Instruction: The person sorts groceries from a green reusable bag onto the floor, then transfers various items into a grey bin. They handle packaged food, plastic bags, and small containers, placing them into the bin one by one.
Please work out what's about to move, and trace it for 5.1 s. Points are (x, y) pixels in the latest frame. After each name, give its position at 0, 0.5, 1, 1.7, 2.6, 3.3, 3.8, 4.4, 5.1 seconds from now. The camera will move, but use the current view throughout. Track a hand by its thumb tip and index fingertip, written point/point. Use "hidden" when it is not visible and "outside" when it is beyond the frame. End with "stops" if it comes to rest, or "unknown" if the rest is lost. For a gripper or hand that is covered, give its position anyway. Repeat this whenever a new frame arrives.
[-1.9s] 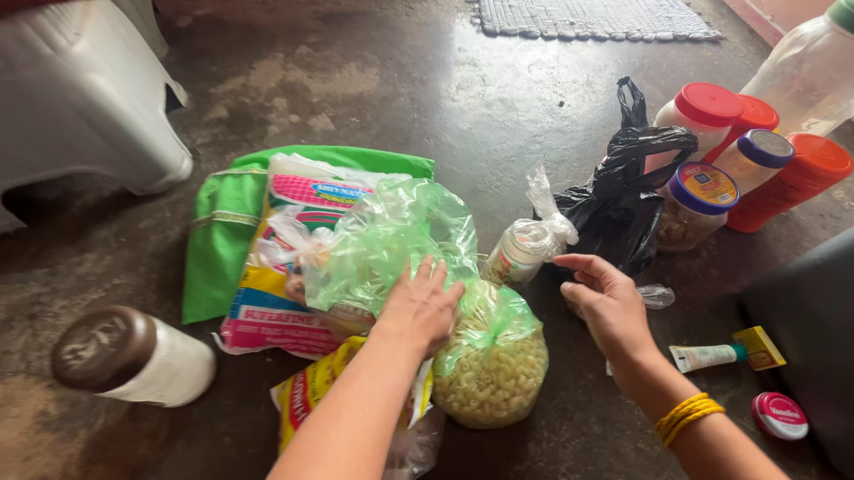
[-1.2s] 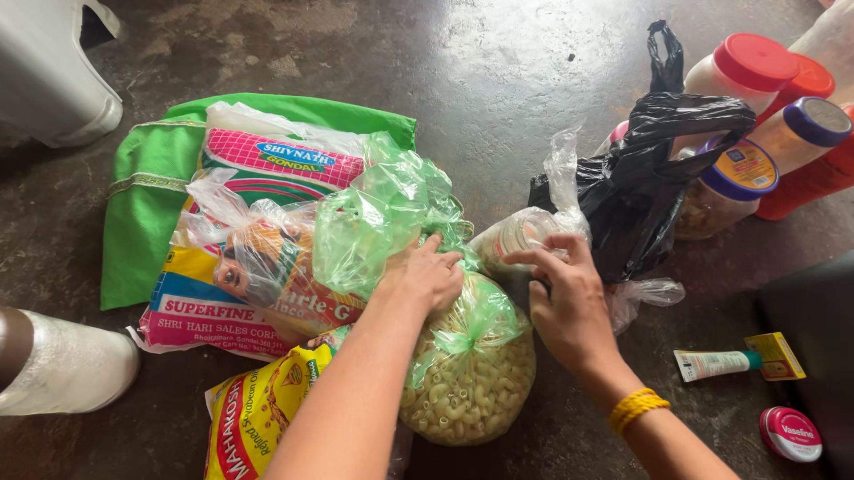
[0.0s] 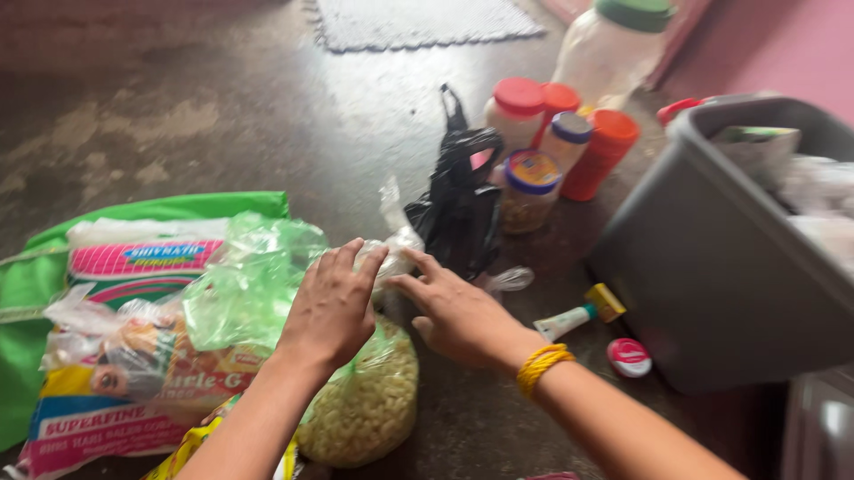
clear plastic bag of dark packets: (830, 237) (830, 237) (830, 237) (765, 249) outside (630, 328) (495, 358) (499, 360) (477, 352)
left hand: (360, 295)/(378, 246) (603, 313)/(653, 244) (825, 322)/(802, 238) (826, 351)/outside outside (751, 371)/(537, 211) (530, 355)/(477, 282) (511, 383)/(501, 296) (448, 299)/(458, 276)
right hand: (420, 328)/(387, 279) (836, 295)/(846, 220) outside (829, 292)/(842, 245) outside (703, 290)/(707, 285) (539, 348)/(537, 337) (566, 383)/(572, 368) (580, 305)/(567, 284)

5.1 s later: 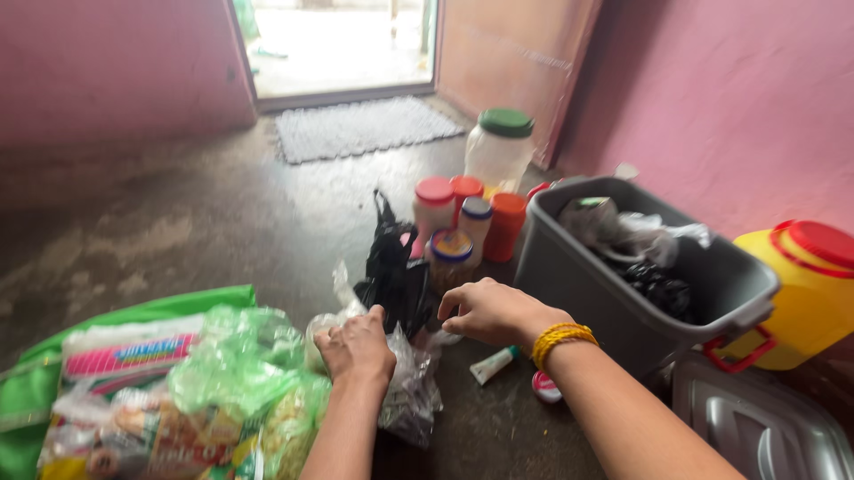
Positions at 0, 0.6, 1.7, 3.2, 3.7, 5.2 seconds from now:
small knotted white plastic bag: (650, 239) (650, 239) (650, 239) (649, 228) (507, 225) (416, 326)
left hand: (369, 344)/(377, 326) (502, 295)/(524, 274) (618, 303)/(629, 279) (615, 275)/(613, 255) (533, 252)/(482, 195) (394, 311)/(386, 304)
right hand: (447, 330)/(445, 318) (622, 280)/(628, 271) (670, 272)/(667, 250) (677, 223)/(677, 209) (582, 162)/(563, 138) (417, 304)/(418, 296)

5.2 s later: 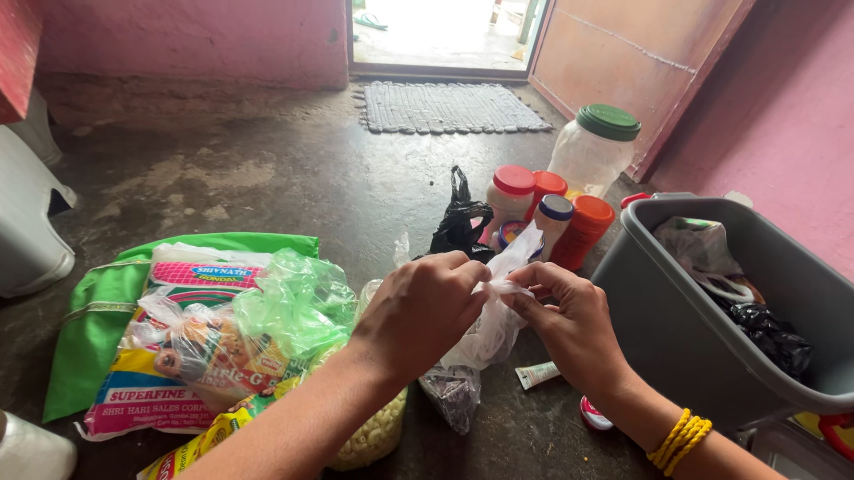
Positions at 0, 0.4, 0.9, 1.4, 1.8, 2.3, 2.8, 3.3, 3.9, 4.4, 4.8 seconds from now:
small knotted white plastic bag: (491, 317) (489, 325) (434, 306) (423, 318) (415, 319) (407, 321) stops
small amber bottle with purple cap: hidden hidden hidden hidden hidden hidden (764, 297) hidden hidden (768, 244) (646, 210)
left hand: (487, 295)/(478, 286) (469, 300)/(467, 293) (417, 294)/(426, 285) (431, 297)/(425, 276) (506, 302)/(493, 274) (658, 345)/(636, 284) (795, 370)/(745, 338) (787, 359)/(741, 328) (786, 358)/(745, 324) (721, 343)/(713, 279) (597, 221)/(559, 197)
right hand: (506, 294)/(506, 286) (497, 300)/(498, 301) (491, 304)/(485, 289) (548, 309)/(542, 301) (625, 282)/(623, 263) outside (776, 325)/(804, 299) (743, 282)/(749, 272) (744, 287)/(752, 276) (769, 253)/(789, 249) (675, 206)/(668, 195)

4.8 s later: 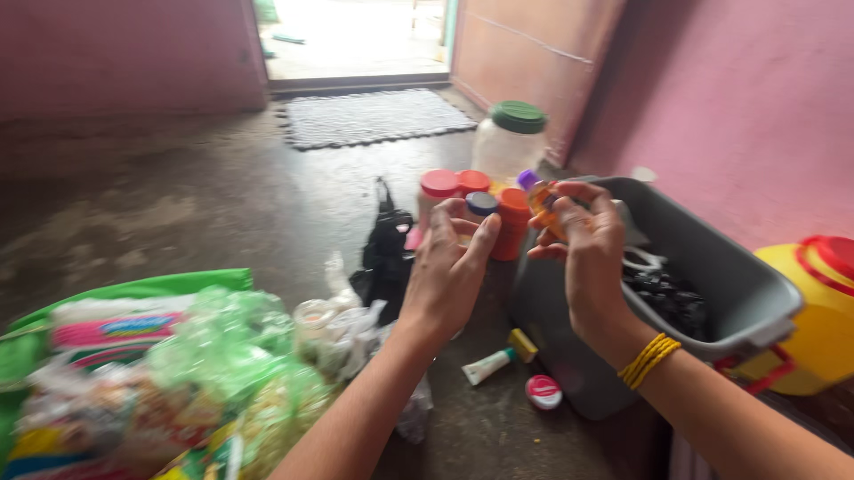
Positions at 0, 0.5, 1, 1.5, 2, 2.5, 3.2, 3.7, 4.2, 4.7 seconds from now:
small amber bottle with purple cap: (540, 204) (361, 301) (309, 386) (304, 412) (300, 418) (293, 411) stops
small tube with teal cap: (488, 365) (488, 365) (488, 365) (488, 365) (488, 365) (488, 365) (496, 361) (504, 353) (503, 391) (362, 380)
small pink Vaseline tin: (543, 392) (543, 392) (543, 392) (543, 392) (543, 392) (543, 392) (542, 392) (512, 408) (479, 426) (443, 445)
left hand: (493, 220)/(461, 202) (358, 285)/(334, 278) (310, 371)/(286, 365) (306, 393)/(280, 383) (261, 387)/(269, 377) (417, 349)/(394, 340) (485, 383)/(490, 376) (486, 364)/(487, 352) (471, 375)/(469, 375) (326, 368)/(325, 365)
right hand: (561, 197)/(556, 188) (430, 287)/(433, 268) (457, 303)/(461, 289) (467, 308)/(469, 299) (476, 303)/(477, 293) (583, 275)/(589, 251) (553, 404)/(532, 372) (542, 386)/(525, 365) (544, 401)/(516, 369) (449, 453)/(429, 422)

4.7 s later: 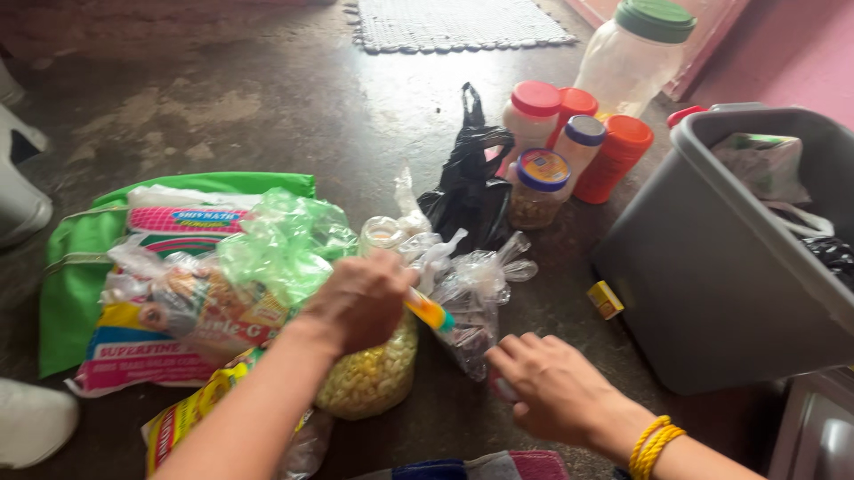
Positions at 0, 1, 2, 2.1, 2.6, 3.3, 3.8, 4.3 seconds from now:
small tube with teal cap: (427, 309) hidden hidden hidden (345, 306) stops
small pink Vaseline tin: (503, 387) (433, 404) hidden hidden hidden hidden hidden (444, 384)
yellow matchbox: (604, 300) (604, 300) (604, 300) (604, 300) (604, 300) (604, 300) (604, 300) (583, 295)
grey bin with red handles: (734, 247) (734, 247) (734, 247) (734, 247) (772, 277) (792, 280) (789, 285) (775, 267)
left hand: (393, 292)/(392, 289) (307, 316)/(297, 294) (813, 319)/(825, 251) (822, 332)/(806, 273) (844, 287)/(776, 287) outside/(785, 279) (630, 239)/(621, 227) (597, 346)/(592, 317)
right hand: (521, 404)/(501, 367) (462, 406)/(446, 385) outside outside (798, 321)/(812, 326) (824, 313)/(851, 318) (802, 240)/(799, 270) (778, 191)/(767, 210)

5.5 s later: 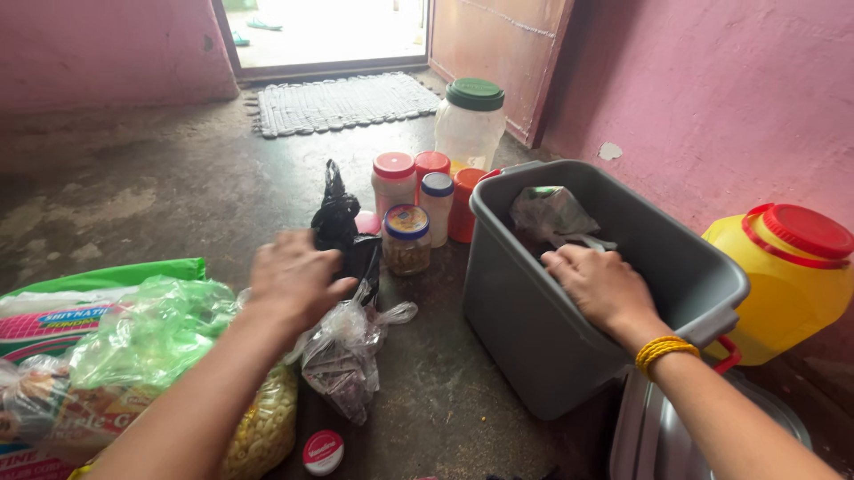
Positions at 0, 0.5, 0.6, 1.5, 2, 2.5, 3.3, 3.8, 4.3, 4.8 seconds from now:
grey bin with red handles: (587, 287) (601, 269) (592, 274) (536, 288) (544, 284) (545, 287) (585, 274) (571, 285) stops
white carry bag with green packet: (552, 215) (552, 215) (552, 215) (498, 223) (495, 223) (499, 223) (543, 202) (487, 154) (295, 240) (352, 283)
left hand: (356, 284)/(333, 269) (544, 250)/(497, 246) (540, 253)/(504, 251) (450, 324)/(442, 299) (462, 312)/(441, 285) (464, 309)/(440, 281) (547, 253)/(482, 244) (457, 339)/(439, 329) (287, 328)/(251, 286) (283, 315)/(271, 303)
right hand: (553, 257)/(556, 270) (559, 263)/(550, 269) (557, 267)/(552, 273) (524, 239)/(519, 224) (518, 244)/(514, 229) (531, 235)/(514, 219) (572, 226)/(557, 182) (529, 182)/(503, 127) (334, 294)/(282, 223) (344, 324)/(336, 309)

